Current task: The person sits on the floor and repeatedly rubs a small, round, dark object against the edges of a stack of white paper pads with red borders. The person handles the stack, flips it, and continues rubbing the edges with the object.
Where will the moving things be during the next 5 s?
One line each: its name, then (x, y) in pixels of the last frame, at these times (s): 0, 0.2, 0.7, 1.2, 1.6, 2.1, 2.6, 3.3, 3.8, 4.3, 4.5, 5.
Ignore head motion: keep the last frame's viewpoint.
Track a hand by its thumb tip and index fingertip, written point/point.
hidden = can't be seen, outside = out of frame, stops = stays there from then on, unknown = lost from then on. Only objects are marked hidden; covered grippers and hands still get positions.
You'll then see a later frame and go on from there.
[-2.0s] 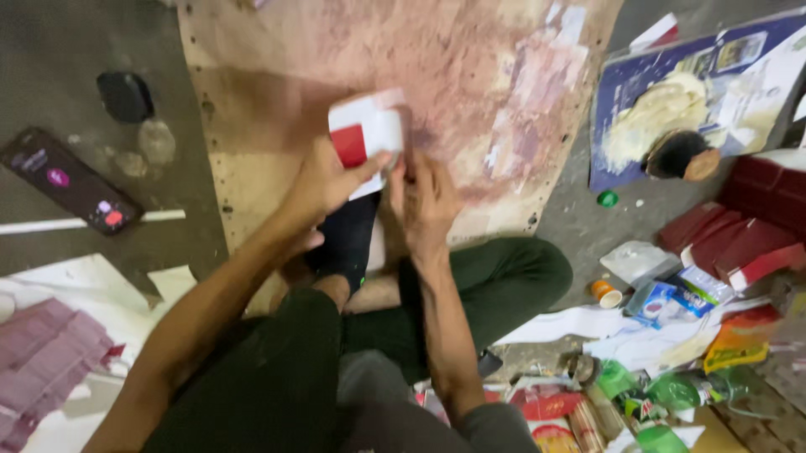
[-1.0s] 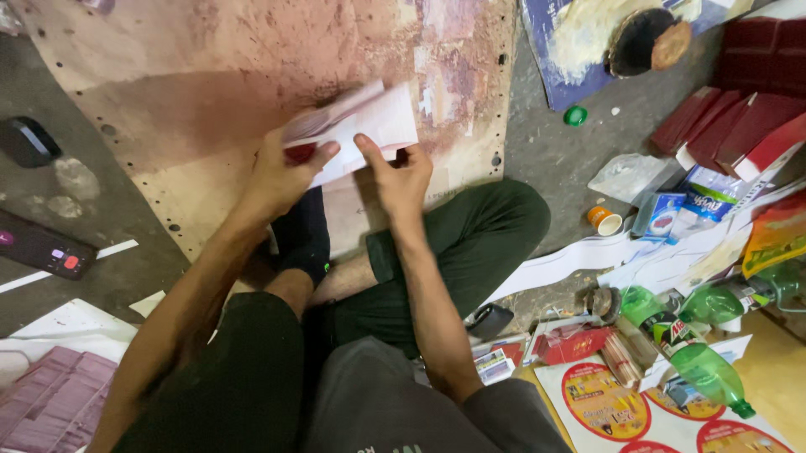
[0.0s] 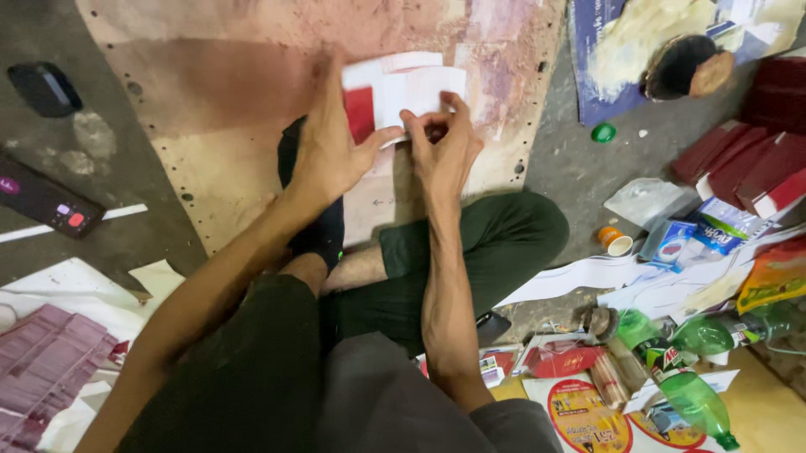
stack of white and red paper box blanks: (401, 97) (400, 89) (392, 87) (390, 83) (394, 87) stops
round dark glue brush with wooden handle: (689, 68) (689, 68) (689, 68) (689, 68) (689, 68) (689, 68) (701, 61) (761, 96) (546, 114) (525, 93) (519, 87) (493, 122)
left hand: (395, 130)/(340, 55) (376, 144)/(399, 114) (365, 158)/(395, 130) (394, 143)/(395, 121) (397, 131)/(410, 96) (385, 134)/(402, 101) (389, 129)/(382, 101) (383, 130)/(389, 98) (392, 133)/(374, 65) (389, 133)/(370, 65) (392, 130)/(371, 59) (393, 136)/(373, 58)
right hand: (402, 117)/(438, 97) (412, 105)/(460, 80) (404, 100)/(448, 61) (431, 98)/(479, 68) (418, 110)/(463, 71) (415, 121)/(462, 80) (671, 58)/(736, 37) (786, 110)/(764, 85) (546, 120)/(589, 94) (510, 99)/(527, 67) (514, 87)/(545, 53) (475, 118)/(516, 79)

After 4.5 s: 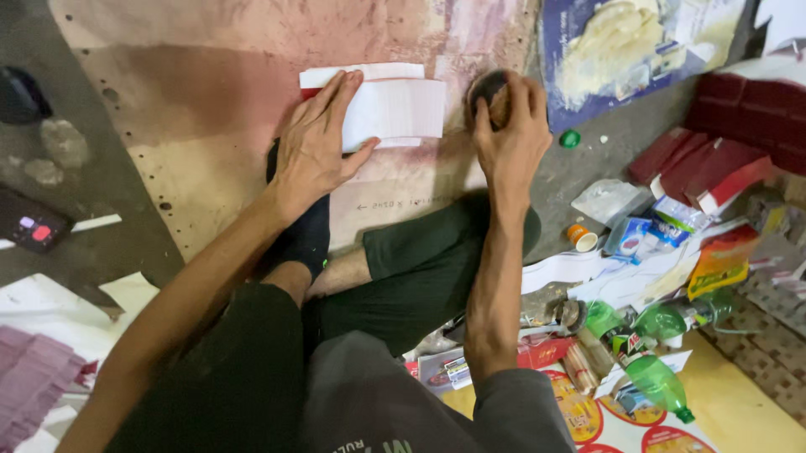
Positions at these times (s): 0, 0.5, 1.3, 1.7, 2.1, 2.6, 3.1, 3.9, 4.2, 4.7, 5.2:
round dark glue brush with wooden handle: (494, 101) (474, 134) (389, 88) (437, 116) (466, 127) (440, 119) (396, 137) (458, 140) (433, 134) (492, 84) (446, 77)
left hand: (374, 139)/(353, 71) (375, 145)/(355, 71) (362, 139)/(345, 57) (377, 130)/(398, 92) (367, 127)/(395, 101) (374, 142)/(361, 61) (356, 130)/(344, 53) (374, 132)/(398, 107) (367, 132)/(399, 107) (363, 129)/(394, 104) (371, 129)/(402, 99)
right hand: (488, 99)/(516, 69) (454, 129)/(491, 93) (381, 112)/(409, 78) (421, 99)/(450, 74) (458, 117)/(475, 91) (414, 114)/(451, 79) (381, 72)/(412, 38) (434, 132)/(449, 103) (427, 121)/(455, 96) (461, 84)/(497, 64) (438, 89)/(469, 64)

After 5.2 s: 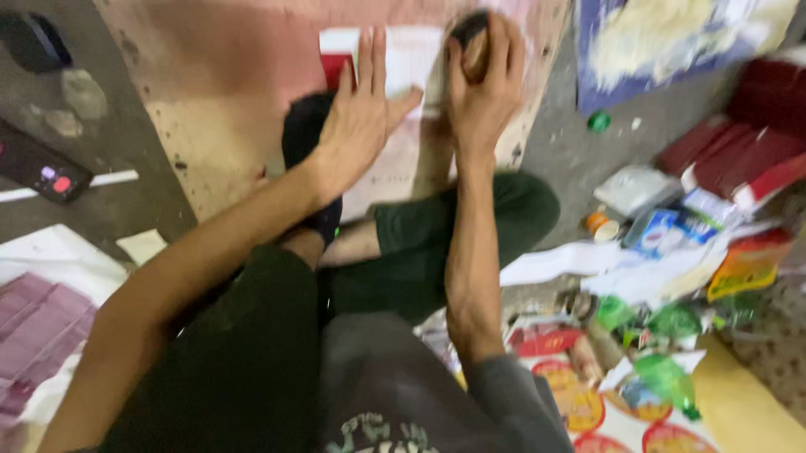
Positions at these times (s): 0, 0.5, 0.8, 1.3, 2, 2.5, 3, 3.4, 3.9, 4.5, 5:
round dark glue brush with wooden handle: (474, 47) (487, 133) (415, 115) (437, 65) (501, 105) (497, 96) (453, 66) (441, 95) (612, 71) (604, 46) (604, 46)
left hand: (392, 100)/(425, 71) (393, 125)/(390, 42) (372, 118)/(364, 36) (400, 111)/(391, 30) (390, 101)/(418, 80) (389, 101)/(420, 78) (380, 106)/(415, 61) (385, 128)/(370, 34) (393, 120)/(385, 72) (375, 92)/(412, 16) (392, 75)/(436, 11)
right hand: (464, 60)/(499, 34) (456, 122)/(483, 85) (406, 98)/(436, 67) (424, 74)/(454, 47) (470, 96)/(501, 67) (469, 90)/(506, 69) (443, 65)/(487, 42) (415, 77)/(461, 51) (579, 56)/(638, 52) (432, 118)/(450, 66) (388, 153)/(440, 121)

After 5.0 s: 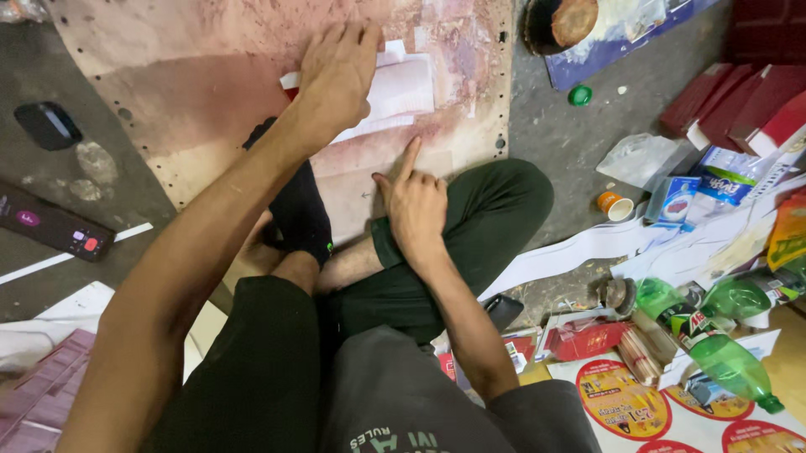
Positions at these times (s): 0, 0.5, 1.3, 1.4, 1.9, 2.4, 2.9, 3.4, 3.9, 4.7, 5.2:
stack of white and red paper box blanks: (371, 91) (372, 89) (337, 132) (323, 146) (334, 125) (349, 135) (342, 147) (306, 110) (303, 105) (290, 113) (346, 152)
left hand: (363, 93)/(390, 24) (371, 83)/(398, 28) (335, 143)/(338, 104) (320, 156)/(326, 121) (313, 153)/(317, 145) (322, 175)/(305, 123) (300, 159)/(309, 110) (308, 167)/(306, 114) (303, 155)/(286, 109) (271, 127)/(250, 89) (312, 164)/(312, 142)
right hand: (377, 168)/(420, 127) (356, 176)/(386, 135) (360, 161)/(373, 127) (351, 170)/(349, 148) (364, 144)/(371, 137) (362, 161)/(367, 147) (390, 147)/(385, 144) (374, 164)/(379, 158) (369, 152)/(371, 138) (356, 163)/(355, 146) (380, 154)/(372, 139)

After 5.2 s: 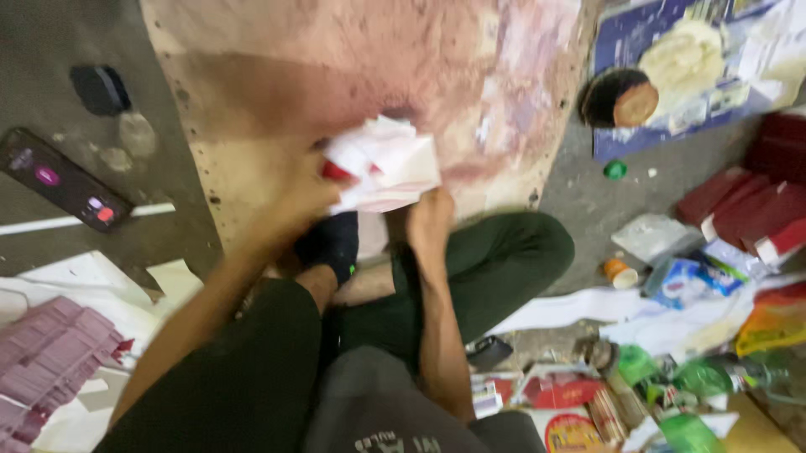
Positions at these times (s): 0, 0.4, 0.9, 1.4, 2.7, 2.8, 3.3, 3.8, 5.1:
stack of white and red paper box blanks: (380, 170) (384, 166) (324, 108) (341, 120) (344, 136) (343, 131) (380, 175) (338, 129) (349, 125)
left hand: (345, 175)/(349, 153) (346, 176)/(347, 135) (303, 134)/(283, 88) (323, 148)/(326, 132) (320, 157)/(323, 114) (325, 156)/(332, 107) (358, 180)/(356, 145) (314, 157)/(323, 115) (334, 154)/(331, 125)
right hand: (413, 180)/(408, 163) (417, 179)/(416, 163) (393, 176)/(406, 151) (396, 188)/(395, 168) (414, 198)/(415, 188) (385, 206)/(400, 190) (399, 183)/(403, 168) (397, 176)/(407, 166) (393, 183)/(399, 164)

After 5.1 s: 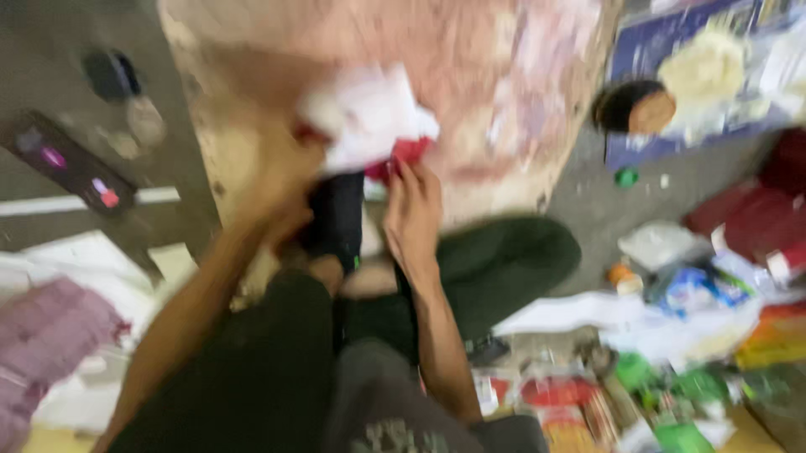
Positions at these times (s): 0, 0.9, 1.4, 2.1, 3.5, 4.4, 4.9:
stack of white and red paper box blanks: (359, 118) (378, 150) (373, 143) (381, 151) (378, 149) (354, 115) (362, 130)
left hand: (342, 147)/(340, 118) (355, 150)/(355, 121) (355, 146)/(353, 120) (362, 149)/(359, 125) (346, 133)/(344, 124) (349, 131)/(343, 112) (351, 134)/(351, 131)
right hand: (400, 179)/(407, 161) (431, 160)/(429, 138) (425, 161)/(425, 133) (427, 164)/(428, 138) (414, 171)/(411, 149) (405, 162)/(408, 150) (403, 177)/(408, 167)

